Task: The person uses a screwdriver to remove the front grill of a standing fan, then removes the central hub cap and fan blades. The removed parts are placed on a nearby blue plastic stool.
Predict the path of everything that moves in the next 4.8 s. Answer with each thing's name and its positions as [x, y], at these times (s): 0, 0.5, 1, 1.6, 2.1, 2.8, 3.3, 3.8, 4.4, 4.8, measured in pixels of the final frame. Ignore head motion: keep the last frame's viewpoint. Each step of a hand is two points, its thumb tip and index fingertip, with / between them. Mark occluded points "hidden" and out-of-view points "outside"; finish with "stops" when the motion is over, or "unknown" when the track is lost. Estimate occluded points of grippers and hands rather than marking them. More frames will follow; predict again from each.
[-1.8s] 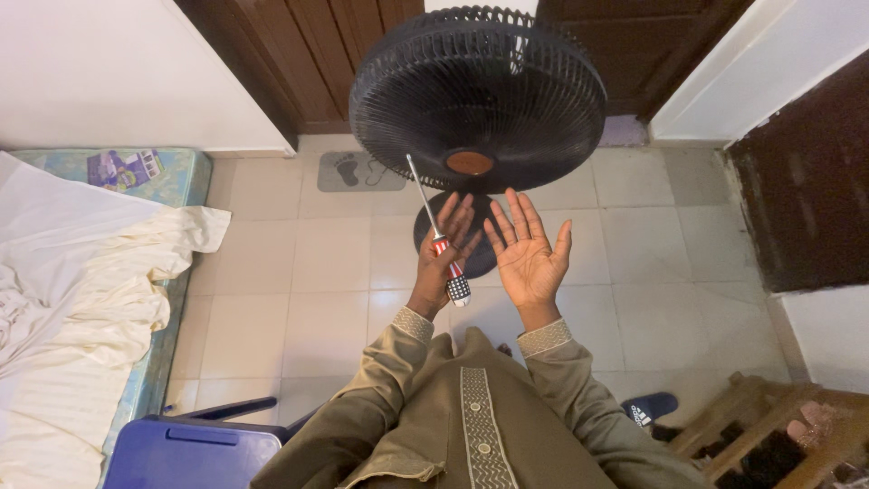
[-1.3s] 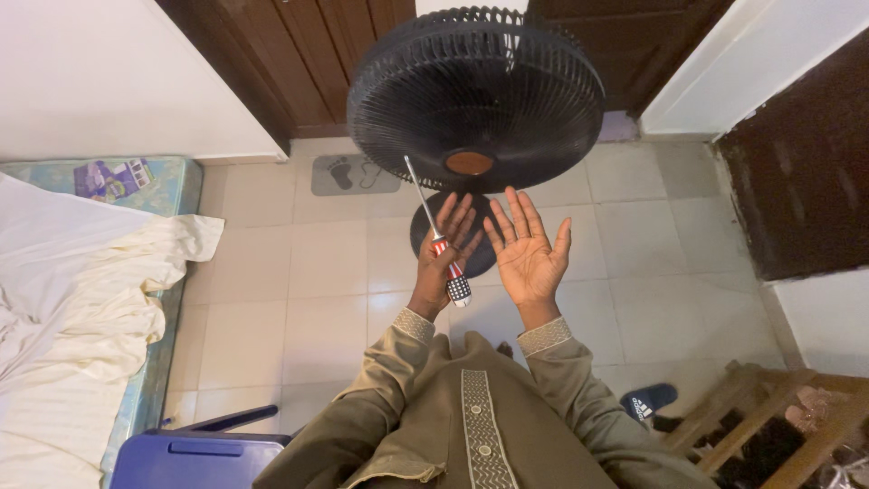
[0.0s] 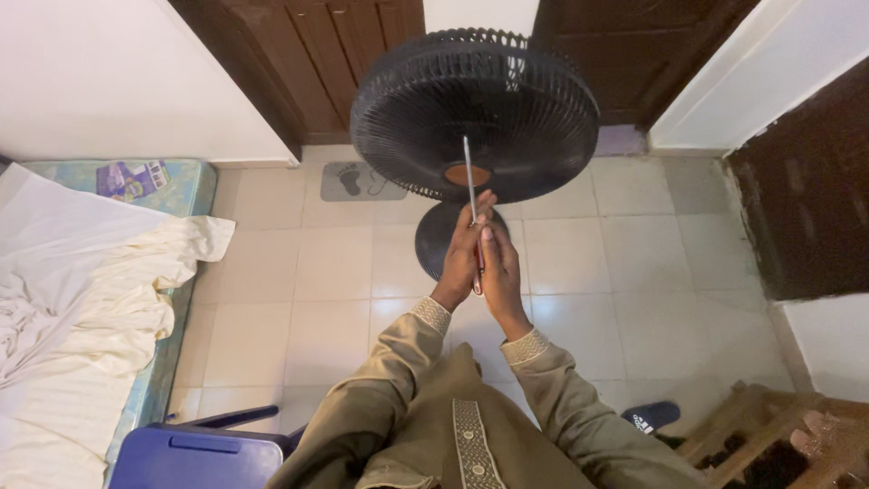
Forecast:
screwdriver with flag-pattern handle: [475, 225] [486, 226] [506, 215] [505, 204] [520, 198] [488, 161] [471, 144] [476, 147] [464, 154] [466, 143]
left hand: [480, 217]/[489, 193] [484, 219]/[490, 195] [408, 179]/[411, 146] [420, 230]/[426, 202] [415, 260]/[421, 235] [429, 239]/[436, 213] [431, 182]/[433, 157] [408, 107]/[408, 87] [441, 114]/[414, 61] [449, 132]/[423, 58]
right hand: [488, 235]/[474, 223] [490, 239]/[484, 224] [508, 222]/[501, 202] [499, 217]/[498, 188] [520, 219]/[514, 183] [485, 183]/[486, 141] [464, 164]/[472, 126] [471, 175]/[482, 132] [458, 178]/[470, 133] [464, 147]/[461, 135]

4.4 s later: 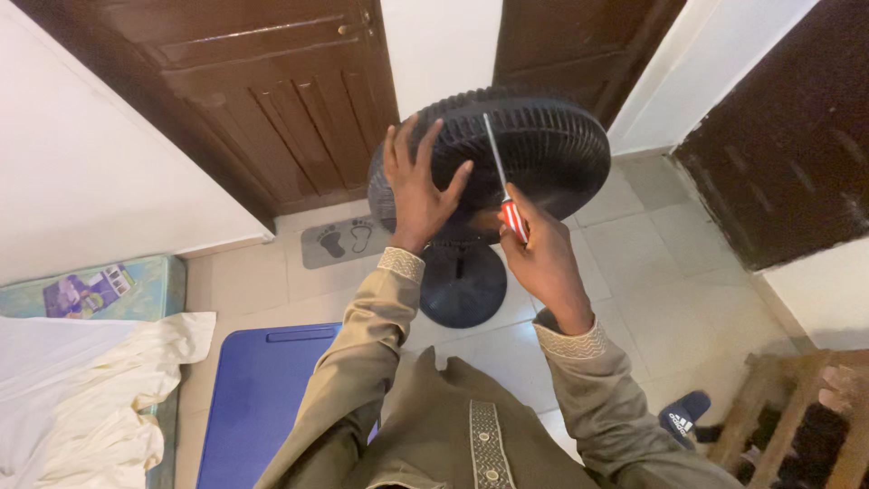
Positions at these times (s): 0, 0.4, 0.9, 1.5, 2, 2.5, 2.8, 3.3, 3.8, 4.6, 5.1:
screwdriver with flag-pattern handle: [506, 201] [501, 189] [495, 182] [496, 183] [496, 186] [496, 186] [492, 188] [496, 187] [495, 189] [509, 198] [519, 205]
left hand: [469, 165]/[437, 120] [472, 179]/[440, 115] [472, 164]/[448, 103] [487, 150]/[476, 98] [486, 149]/[474, 97] [490, 143]/[471, 99] [492, 141]/[473, 100] [479, 132]/[474, 100] [472, 110]/[464, 103] [471, 101]/[465, 104] [469, 101]/[463, 106]
right hand: [504, 226]/[510, 180] [504, 194]/[491, 182] [500, 201]/[497, 163] [500, 193]/[483, 182] [509, 195]/[487, 184] [507, 199]/[492, 175] [488, 207]/[482, 187] [506, 192]/[491, 192] [485, 214]/[489, 188] [509, 235]/[517, 183] [511, 224]/[522, 196]

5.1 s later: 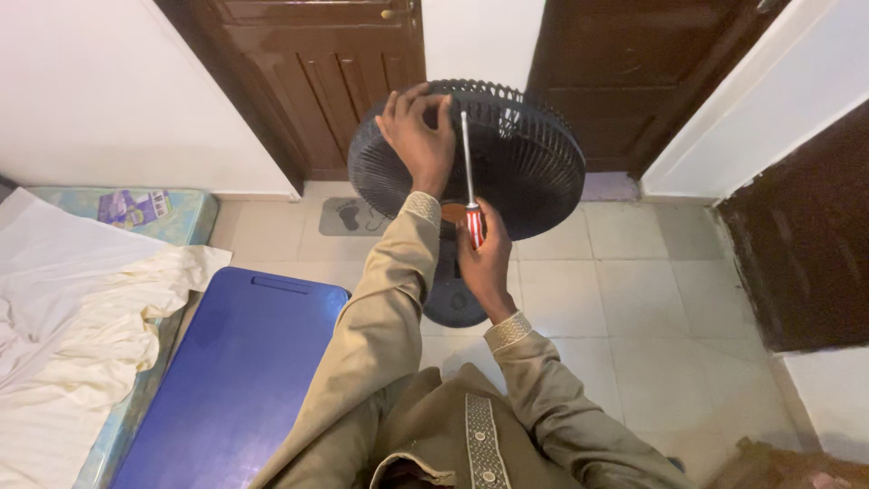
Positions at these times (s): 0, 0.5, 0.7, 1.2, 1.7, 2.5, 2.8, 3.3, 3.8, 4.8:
screwdriver with flag-pattern handle: [472, 206] [399, 227] [343, 278] [317, 351] [319, 332] [390, 304] [489, 322] [556, 298] [599, 265] [599, 253]
left hand: [447, 100]/[442, 104] [369, 228]/[371, 227] [329, 304]/[331, 306] [297, 376]/[296, 379] [300, 351]/[293, 354] [324, 331]/[298, 320] [382, 311]/[367, 297] [523, 282]/[521, 279] [581, 227]/[579, 220] [586, 214]/[582, 209]
right hand: [462, 222]/[476, 198] [393, 239]/[390, 222] [339, 286]/[335, 277] [310, 355]/[313, 346] [318, 344]/[321, 332] [389, 315]/[393, 305] [483, 334]/[491, 325] [545, 315]/[561, 294] [593, 286]/[604, 262] [596, 273]/[603, 249]

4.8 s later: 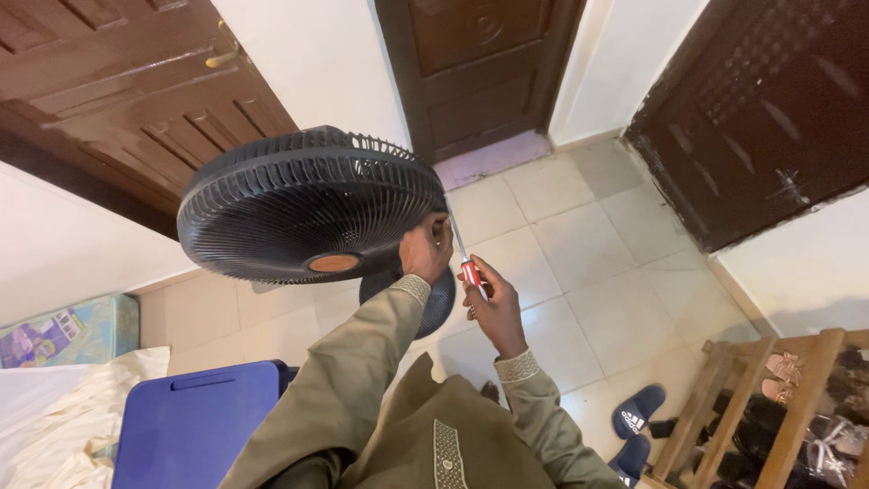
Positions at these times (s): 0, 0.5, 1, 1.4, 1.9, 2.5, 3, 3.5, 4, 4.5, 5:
screwdriver with flag-pattern handle: [467, 261] [466, 256] [471, 262] [454, 265] [452, 264] [448, 264] [446, 271] [469, 273] [482, 268] [477, 261] [471, 262]
left hand: [448, 223]/[446, 218] [448, 221]/[445, 217] [443, 221]/[440, 217] [441, 223]/[439, 216] [439, 222]/[437, 218] [445, 219]/[439, 220] [445, 224]/[446, 224] [446, 230]/[448, 228] [406, 206]/[395, 192] [355, 171]/[303, 127] [355, 172]/[306, 135]
right hand: [467, 283]/[472, 254] [470, 274]/[469, 251] [475, 275]/[473, 256] [461, 285]/[459, 261] [454, 283]/[458, 257] [446, 284]/[456, 257] [451, 291]/[444, 281] [469, 300]/[476, 287] [483, 290]/[489, 275] [480, 281]/[485, 268] [473, 283]/[480, 269]

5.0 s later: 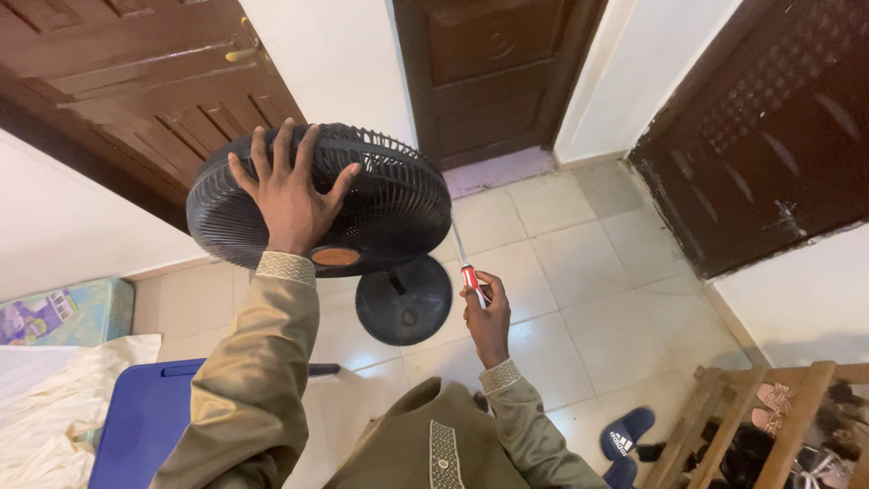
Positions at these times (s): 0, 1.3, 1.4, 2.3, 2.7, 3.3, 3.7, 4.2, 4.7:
left hand: [358, 171]/[314, 133] [354, 169]/[312, 131] [353, 170]/[312, 132] [416, 263]/[414, 258] [418, 282]/[421, 271] [475, 256]/[483, 265] [481, 258]/[484, 257] stops
right hand: [466, 287]/[474, 274] [475, 282]/[460, 273] [475, 280]/[464, 270] [478, 273]/[469, 268] [486, 273]/[473, 268] [497, 277]/[483, 274] stops

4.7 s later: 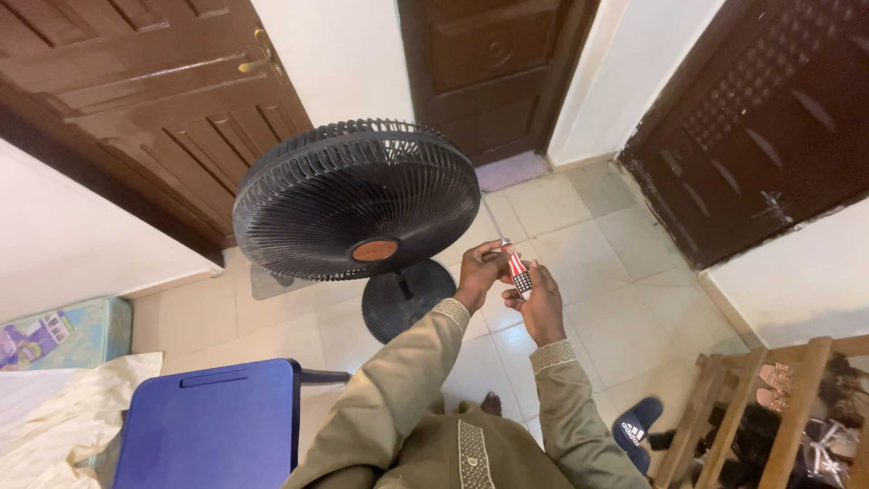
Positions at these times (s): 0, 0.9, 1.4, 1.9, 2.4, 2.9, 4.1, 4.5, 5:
screwdriver with flag-pattern handle: [508, 249] [504, 248] [508, 248] [512, 256] [492, 263] [420, 285] [491, 211] stops
left hand: [510, 248]/[508, 243] [507, 248]/[502, 243] [509, 248]/[506, 245] [515, 259]/[512, 255] [494, 266]/[493, 263] [405, 276]/[406, 266] [249, 256]/[247, 242] stops
right hand: [532, 266]/[518, 265] [516, 266]/[512, 261] [521, 262]/[516, 259] [522, 277]/[521, 267] [492, 283]/[497, 273] [421, 304]/[426, 288] [475, 203]/[476, 188] stops

